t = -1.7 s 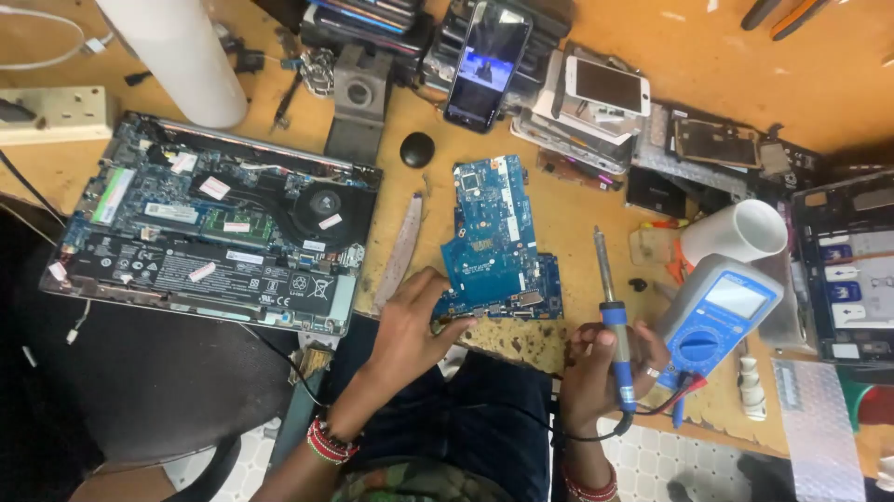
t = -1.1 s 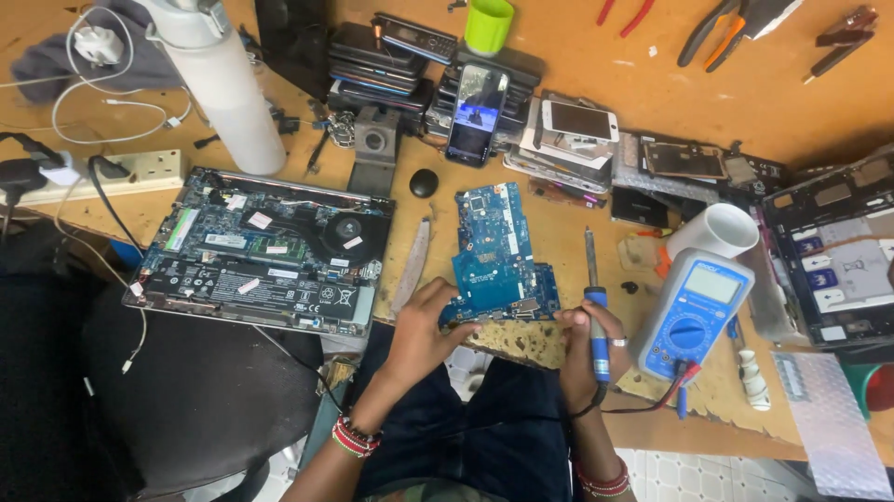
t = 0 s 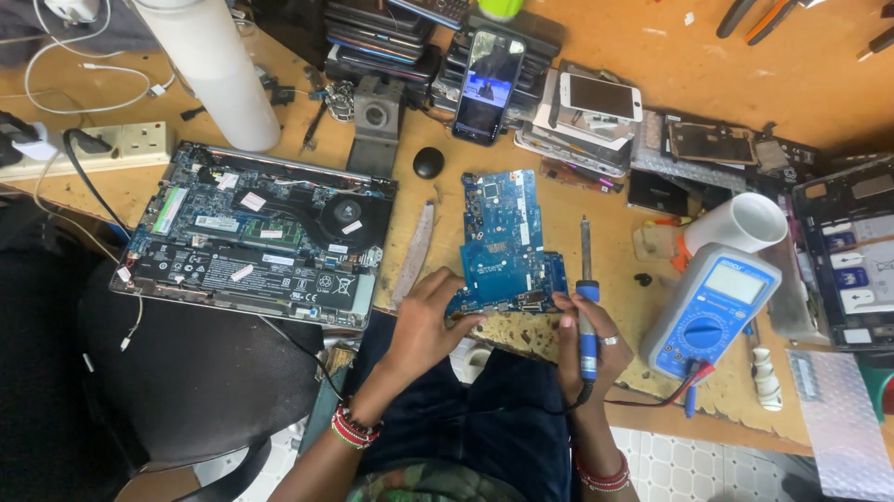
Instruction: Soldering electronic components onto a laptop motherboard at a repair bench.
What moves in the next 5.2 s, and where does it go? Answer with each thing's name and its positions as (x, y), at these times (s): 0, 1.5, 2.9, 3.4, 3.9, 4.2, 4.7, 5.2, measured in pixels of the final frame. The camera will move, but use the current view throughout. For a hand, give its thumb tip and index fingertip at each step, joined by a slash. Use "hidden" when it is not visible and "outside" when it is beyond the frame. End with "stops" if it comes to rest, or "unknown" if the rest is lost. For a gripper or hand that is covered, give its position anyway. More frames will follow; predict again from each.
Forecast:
blue and grey soldering iron: (588, 297) (593, 293) (593, 297) (588, 300) (585, 305) (572, 309) (556, 315) (592, 279)
teal-blue laptop motherboard: (500, 248) (495, 280) (494, 271) stops
tiny electronic component: hidden hidden hidden (521, 283) (538, 329) (533, 332) (525, 336) (477, 264)
left hand: (482, 317)/(469, 285) (483, 339)/(461, 303) (422, 200)/(446, 204) (519, 296)/(521, 287) (540, 336)/(541, 327) (533, 339)/(534, 329) (525, 339)/(518, 330) (475, 266)/(473, 264)
right hand: (566, 312)/(567, 300) (566, 312)/(578, 297) (568, 315)/(575, 304) (557, 320)/(572, 308) (546, 328)/(569, 321) (539, 332)/(558, 325) (531, 336)/(541, 333) (572, 298)/(583, 283)

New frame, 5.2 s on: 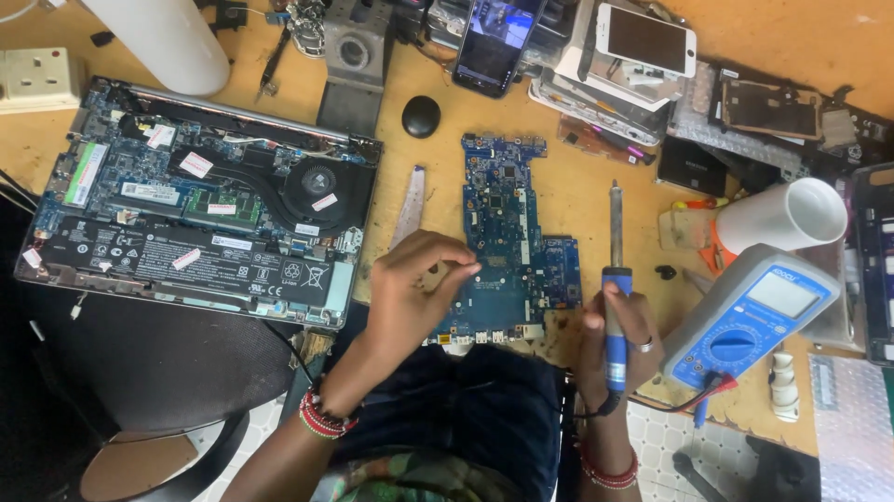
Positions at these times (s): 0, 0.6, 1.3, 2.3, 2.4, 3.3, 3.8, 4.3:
blue and grey soldering iron: (616, 284) (605, 277) (571, 307) stops
tiny electronic component: (479, 265) (489, 247) (489, 251) (490, 250) stops
left hand: (476, 265)/(474, 266) (486, 243)/(487, 243) (487, 250)/(484, 249) (484, 248)/(484, 249) (484, 249)/(483, 248) (483, 248)/(482, 247) (482, 243)/(485, 240) (485, 242)/(489, 244)
right hand: (589, 306)/(604, 286) (587, 301)/(597, 294) (584, 328)/(602, 323) (576, 325)/(593, 321) (578, 326)/(595, 322) (571, 326)/(587, 316) (577, 325)/(596, 313) (576, 327)/(593, 321)

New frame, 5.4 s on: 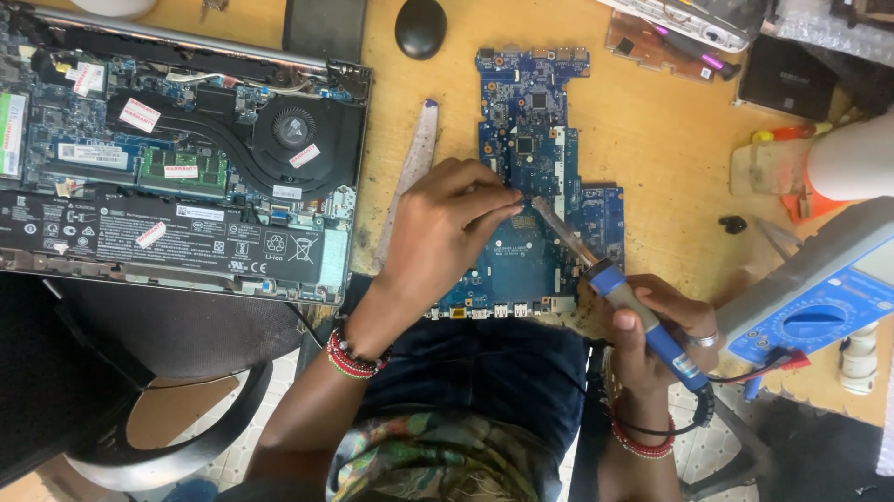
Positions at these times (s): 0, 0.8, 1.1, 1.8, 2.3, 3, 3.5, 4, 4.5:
blue and grey soldering iron: (608, 280) (614, 276) (622, 275) (590, 273) (589, 275) (646, 260) (615, 277) (608, 276) (606, 277)
tiny electronic component: (524, 204) (517, 199) (520, 210) (543, 299) (545, 303) (511, 207) stops
left hand: (513, 202)/(515, 204) (508, 196)/(515, 198) (517, 208)/(522, 212) (541, 299)/(543, 305) (549, 308)/(547, 309) (508, 206)/(505, 206) stops
right hand: (618, 306)/(641, 298) (625, 305)/(641, 298) (621, 307)/(632, 297) (551, 298)/(570, 305) (540, 304)/(560, 309) (622, 300)/(649, 287) (624, 304)/(640, 295) (616, 296)/(630, 280) (612, 295)/(635, 290)

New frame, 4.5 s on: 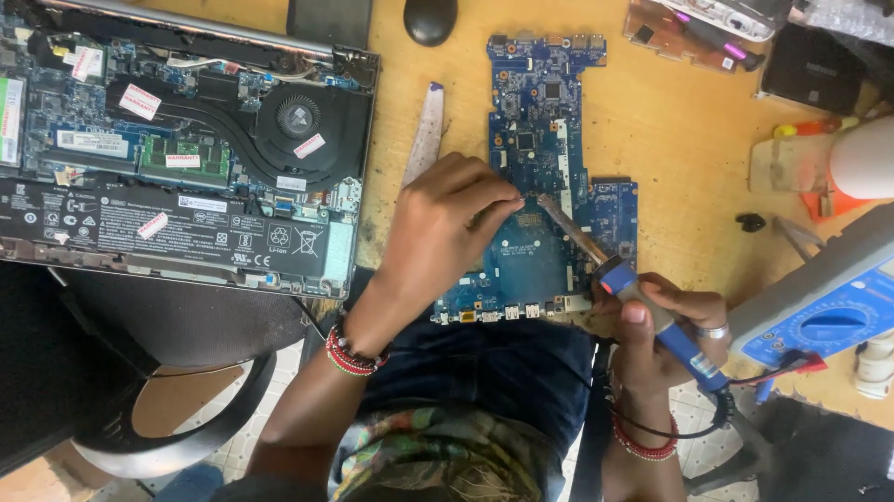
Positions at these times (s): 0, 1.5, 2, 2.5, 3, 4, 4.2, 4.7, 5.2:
right hand: (625, 297)/(649, 292) (638, 309)/(666, 293) (625, 319)/(655, 301) (627, 315)/(640, 292) (641, 312)/(637, 301) (630, 314)/(646, 307) (643, 321)/(643, 301) (648, 336)/(675, 322) (628, 313)/(649, 304)

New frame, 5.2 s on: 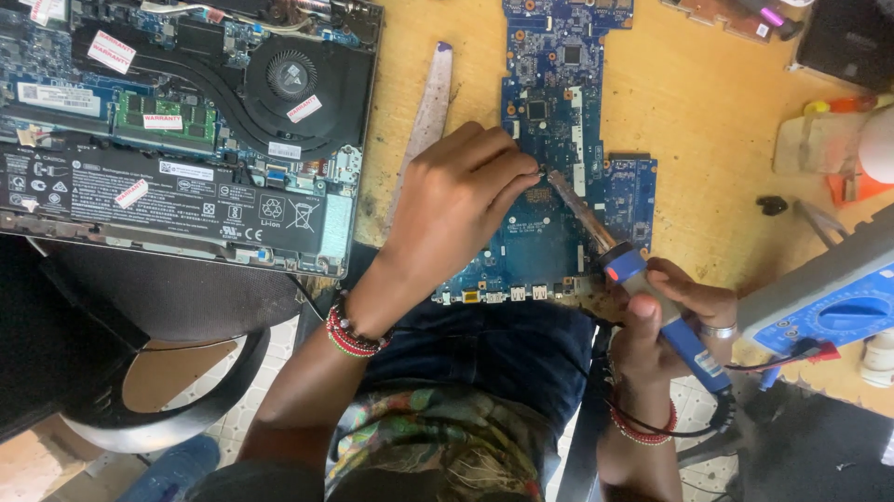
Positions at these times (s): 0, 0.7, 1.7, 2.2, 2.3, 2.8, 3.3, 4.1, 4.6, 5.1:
blue and grey soldering iron: (624, 265) (620, 267) (669, 263) (726, 281) (728, 280) (738, 287) (743, 253) (803, 277) (720, 276) (648, 300)
teal-blue laptop motherboard: (539, 205) (539, 205) (539, 205) (539, 205) (539, 205) (539, 205) (542, 205) (588, 257) (567, 145) (574, 162)
left hand: (536, 174)/(529, 175) (536, 173)/(529, 175) (466, 130)/(488, 96) (472, 82)/(579, 25) outside outside (494, 320)/(504, 212) (509, 311)/(537, 223) (513, 205)/(515, 162) (515, 206)/(522, 173)
right hand: (642, 300)/(663, 291) (632, 298)/(651, 290) (683, 302)/(696, 273) (743, 327)/(746, 299) (749, 327)/(752, 302) (754, 329)/(757, 303) (746, 292)/(756, 269) (768, 317)/(800, 309) (696, 308)/(729, 321) (621, 335)/(683, 329)

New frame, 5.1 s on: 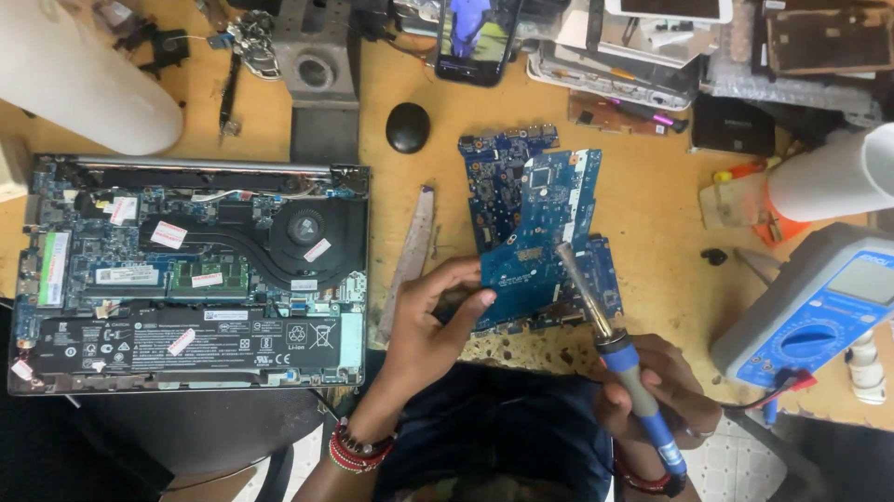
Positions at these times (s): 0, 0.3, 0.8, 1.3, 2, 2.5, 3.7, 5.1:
blue and grey soldering iron: (619, 354) (613, 342) (608, 334) (593, 333) (596, 332) (596, 332) (626, 323) (619, 325)
right hand: (605, 389)/(653, 375) (619, 372)/(655, 376) (616, 364)/(648, 368) (597, 364)/(629, 356) (600, 368)/(639, 364) (601, 365)/(637, 362) (644, 359)/(666, 349) (637, 358)/(664, 348)

